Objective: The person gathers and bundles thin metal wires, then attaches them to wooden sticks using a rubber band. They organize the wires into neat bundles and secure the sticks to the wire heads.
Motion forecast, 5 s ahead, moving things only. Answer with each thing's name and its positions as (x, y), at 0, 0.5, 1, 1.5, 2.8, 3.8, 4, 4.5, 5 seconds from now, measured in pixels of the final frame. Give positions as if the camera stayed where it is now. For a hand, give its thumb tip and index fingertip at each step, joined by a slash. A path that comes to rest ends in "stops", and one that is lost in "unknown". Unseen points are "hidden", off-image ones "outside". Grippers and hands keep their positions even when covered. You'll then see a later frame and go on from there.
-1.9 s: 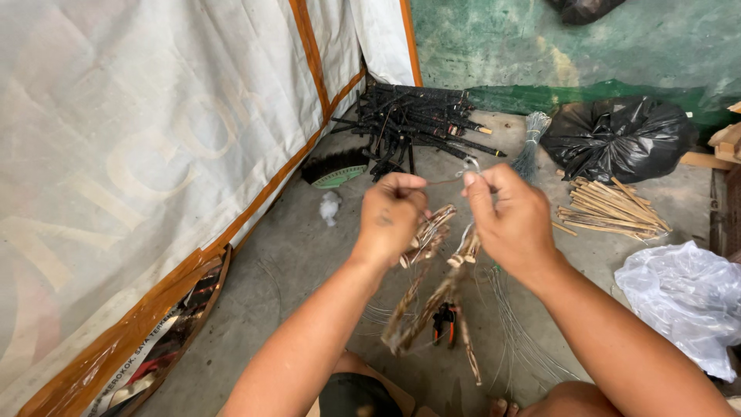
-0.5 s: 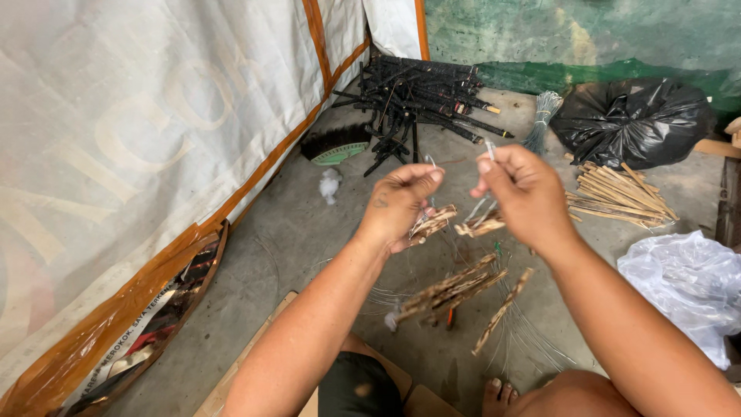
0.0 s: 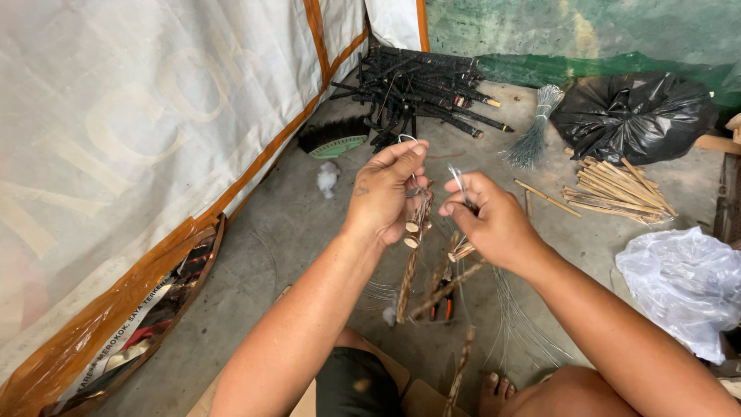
bunch of wire hook hangers with wooden sticks: (434, 243) (429, 251) (438, 239) (451, 233) (451, 232) (460, 232) (461, 235) (460, 225) (442, 244)
left hand: (419, 150)/(426, 146) (427, 150)/(432, 148) (437, 170)/(441, 150) (445, 201)/(437, 187) (422, 184)/(437, 176) (441, 204)/(444, 191) (442, 219)/(445, 201) (386, 163)/(387, 148) (426, 182)/(418, 154)
right hand: (452, 207)/(450, 192) (431, 217)/(439, 195) (442, 192)/(451, 173) (458, 181)/(476, 160) (460, 191)/(453, 191) (472, 174)/(461, 172) (461, 179)/(452, 184) (479, 173)/(473, 180) (435, 200)/(434, 209)

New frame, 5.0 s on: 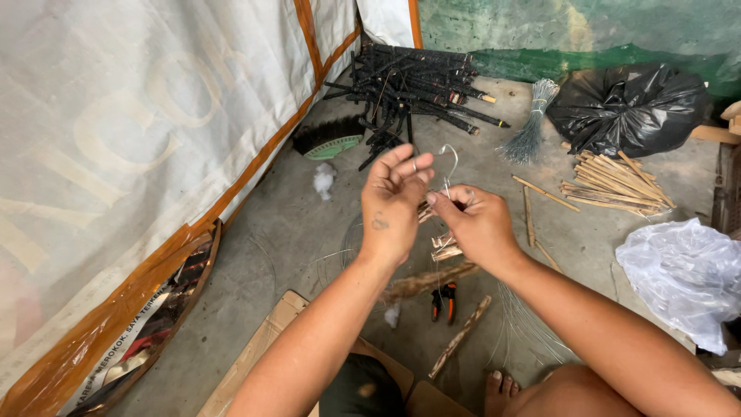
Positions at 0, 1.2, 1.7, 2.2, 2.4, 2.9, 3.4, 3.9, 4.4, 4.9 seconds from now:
bunch of wire hook hangers with wooden sticks: (442, 243) (449, 271) (451, 271) (453, 283) (459, 289) (466, 286) (450, 282) (458, 273) (442, 259) (442, 255)
left hand: (425, 181)/(417, 152) (434, 235)/(449, 240) (432, 234)/(447, 234) (430, 258)/(455, 269) (434, 274)/(454, 283) (457, 289)/(462, 292) (458, 265)/(452, 274) (408, 217)/(430, 198) (394, 233)/(417, 213) (421, 223)/(427, 186)
right hand: (434, 199)/(433, 208) (456, 225)/(450, 218) (466, 223)/(456, 204) (471, 221)/(471, 219) (470, 225)/(472, 227) (471, 237)/(487, 233) (463, 222)/(481, 219) (480, 218)/(480, 218) (443, 213)/(438, 213) (433, 204)/(431, 202)

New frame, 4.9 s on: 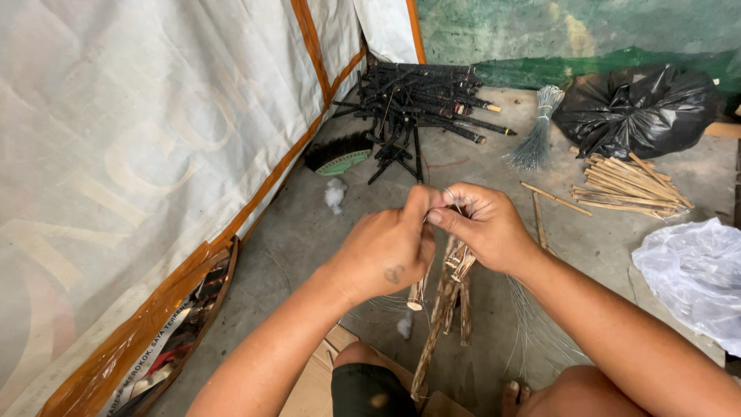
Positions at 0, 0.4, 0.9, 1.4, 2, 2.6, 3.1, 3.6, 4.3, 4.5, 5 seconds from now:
bunch of wire hook hangers with wooden sticks: (446, 266) (446, 263) (441, 261) (448, 260) (449, 252) (441, 259) (422, 249) (426, 251) (421, 250) (419, 248) (427, 259)
left hand: (424, 235)/(428, 199) (405, 202)/(417, 184) (425, 191)/(438, 188) (436, 202)/(439, 198) (442, 207)/(436, 183) (422, 189)/(420, 189) (400, 180)/(405, 184) (402, 182)/(411, 182) (396, 178)/(401, 168) (400, 178)/(404, 169) (435, 208)/(434, 177)
right hand: (436, 216)/(435, 215) (459, 197)/(444, 202) (444, 224)/(428, 212) (441, 222)/(427, 213) (446, 211)/(431, 198) (434, 217)/(427, 209) (441, 239)/(427, 235) (457, 229)/(442, 237) (439, 231)/(420, 215) (430, 240)/(421, 205) (428, 246)/(422, 238)

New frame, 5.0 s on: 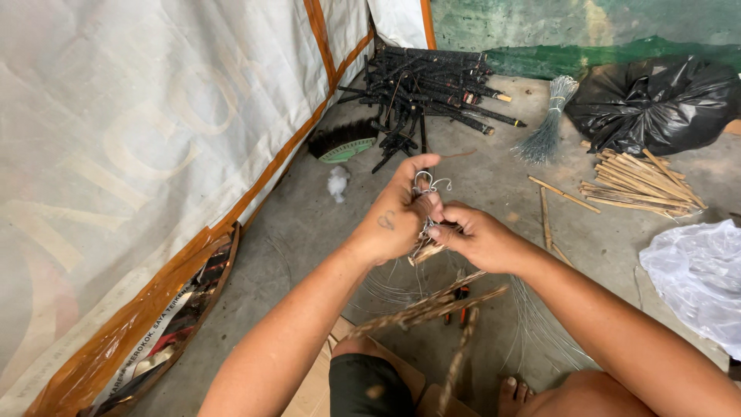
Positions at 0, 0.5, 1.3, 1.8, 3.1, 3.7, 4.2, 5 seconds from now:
bunch of wire hook hangers with wooden sticks: (427, 249) (436, 241) (447, 248) (445, 253) (443, 269) (444, 273) (447, 263) (436, 263)
left hand: (436, 197)/(436, 165) (439, 192)/(453, 155) (446, 200)/(444, 176) (446, 212)/(457, 182) (443, 179)/(443, 165) (440, 216)/(438, 180) (435, 210)/(430, 193) (444, 203)/(448, 196)
right hand: (429, 235)/(423, 227) (443, 215)/(438, 201) (452, 209)/(448, 188) (463, 208)/(453, 196) (444, 220)/(443, 207) (449, 226)/(443, 225) (444, 225)/(440, 231) (446, 230)/(454, 229)

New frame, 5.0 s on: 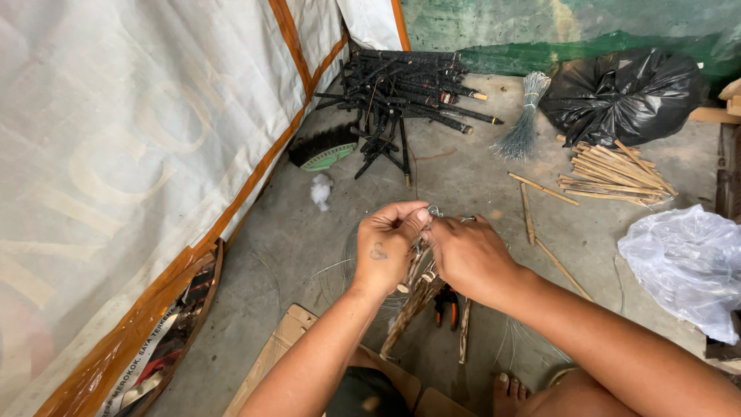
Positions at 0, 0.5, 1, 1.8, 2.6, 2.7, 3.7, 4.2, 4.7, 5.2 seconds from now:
bunch of wire hook hangers with wooden sticks: (421, 271) (436, 256) (432, 237) (439, 215) (465, 223) (469, 220) (493, 227) (560, 118) (661, 12) hidden
left hand: (427, 211)/(430, 204) (417, 184)/(419, 171) (422, 149)/(428, 142) (421, 117)/(431, 119) (460, 142)/(464, 154) (471, 147)/(474, 160) (514, 147)/(526, 134) outside outside unknown
right hand: (430, 237)/(437, 236) (427, 232)/(430, 212) (423, 265)/(427, 192) (424, 237)/(426, 186) (437, 242)/(455, 197) (437, 239)/(456, 208) (497, 221)/(495, 192) (510, 196)/(523, 159) (574, 102)/(575, 84) unknown

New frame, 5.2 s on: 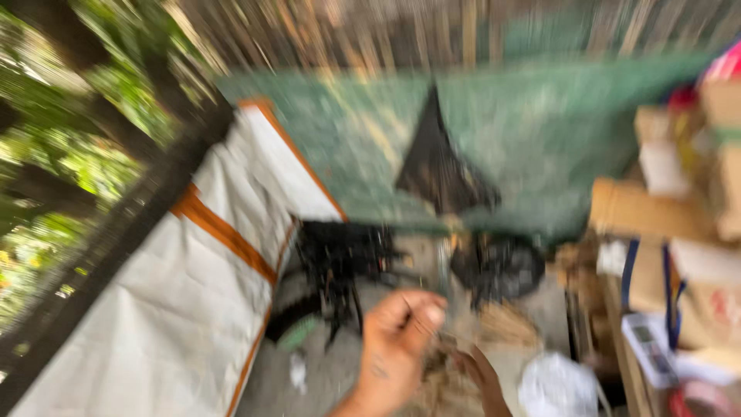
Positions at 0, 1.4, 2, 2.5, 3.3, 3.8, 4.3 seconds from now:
bunch of wire hook hangers with wooden sticks: (440, 371) outside outside outside outside hidden hidden
left hand: (435, 312)/(438, 310) outside/(5, 395) outside outside/(144, 396) outside (218, 394)/(230, 357) (146, 416)/(145, 388)
right hand: (437, 374)/(463, 326) (179, 395)/(189, 404) outside outside/(193, 403) outside outside outside

